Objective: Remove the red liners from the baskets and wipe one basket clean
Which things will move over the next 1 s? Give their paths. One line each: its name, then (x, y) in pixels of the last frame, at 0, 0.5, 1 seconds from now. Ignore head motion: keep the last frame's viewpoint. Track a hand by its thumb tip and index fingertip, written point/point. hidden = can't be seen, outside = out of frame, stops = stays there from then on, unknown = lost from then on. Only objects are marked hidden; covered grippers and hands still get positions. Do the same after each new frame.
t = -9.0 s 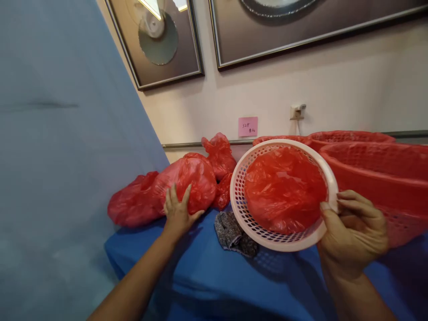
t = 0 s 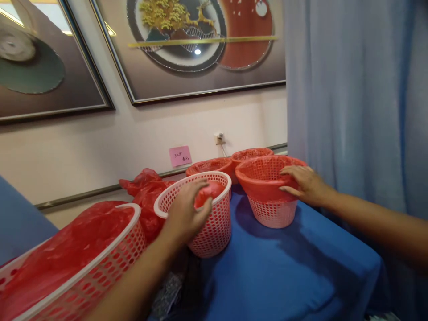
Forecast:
red plastic liner: (269, 176) (268, 170) (263, 149)
left hand: (209, 199)/(210, 186) (242, 276)/(248, 276) (238, 276)/(242, 262)
right hand: (281, 186)/(278, 176) (283, 160)/(284, 163) (266, 94)/(263, 100)

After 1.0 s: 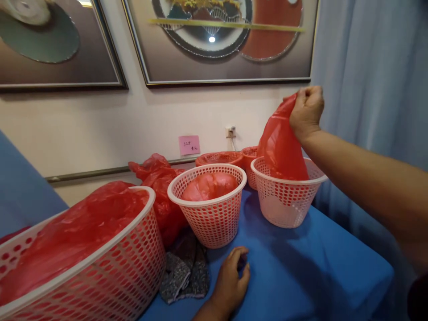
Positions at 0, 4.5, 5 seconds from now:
red plastic liner: (282, 144) (145, 204) (145, 204)
right hand: (302, 83)/(295, 91) (251, 265)/(242, 268) (251, 265)/(242, 264)

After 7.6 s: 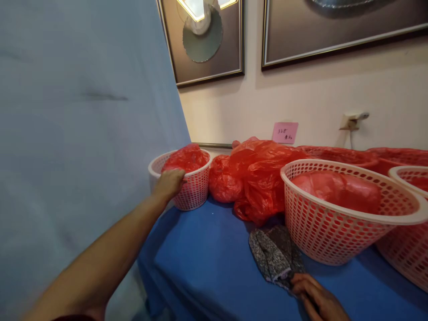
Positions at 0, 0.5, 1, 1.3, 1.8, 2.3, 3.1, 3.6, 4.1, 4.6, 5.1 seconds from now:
pink perforated basket: (184, 180) (194, 178) (225, 159) stops
pink perforated basket: (344, 214) (344, 214) (344, 207) outside (237, 215) (197, 217) (157, 219) (156, 218) (176, 202) stops
stuffed red plastic bag: (185, 160) (197, 156) (212, 151) stops
stuffed red plastic bag: (336, 193) (336, 193) (338, 185) (394, 208) (235, 182) (199, 184) (163, 187) (161, 194) (177, 185) stops
left hand: (185, 180)/(182, 183) (187, 176)/(188, 165) (325, 213)/(328, 201) (379, 242)/(364, 246) (214, 244)/(201, 239) unknown
right hand: (299, 294)/(292, 299) (299, 293)/(293, 297) (301, 289)/(292, 291) (303, 297)/(291, 292) (307, 301)/(300, 305) (309, 305)/(300, 306) (307, 306)/(300, 314) (306, 308)/(301, 318) (308, 303)/(297, 306) (339, 215)/(330, 203) (323, 162)/(322, 154)

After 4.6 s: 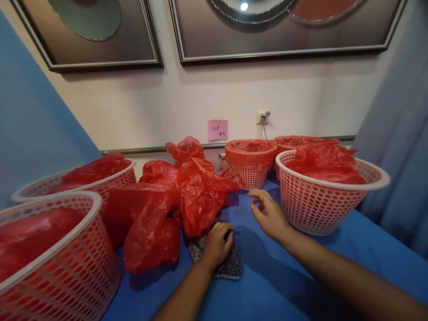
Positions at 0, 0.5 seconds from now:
left hand: (231, 233)/(236, 233) (220, 226)/(224, 224)
right hand: (253, 205)/(246, 197) (244, 161)/(243, 154)

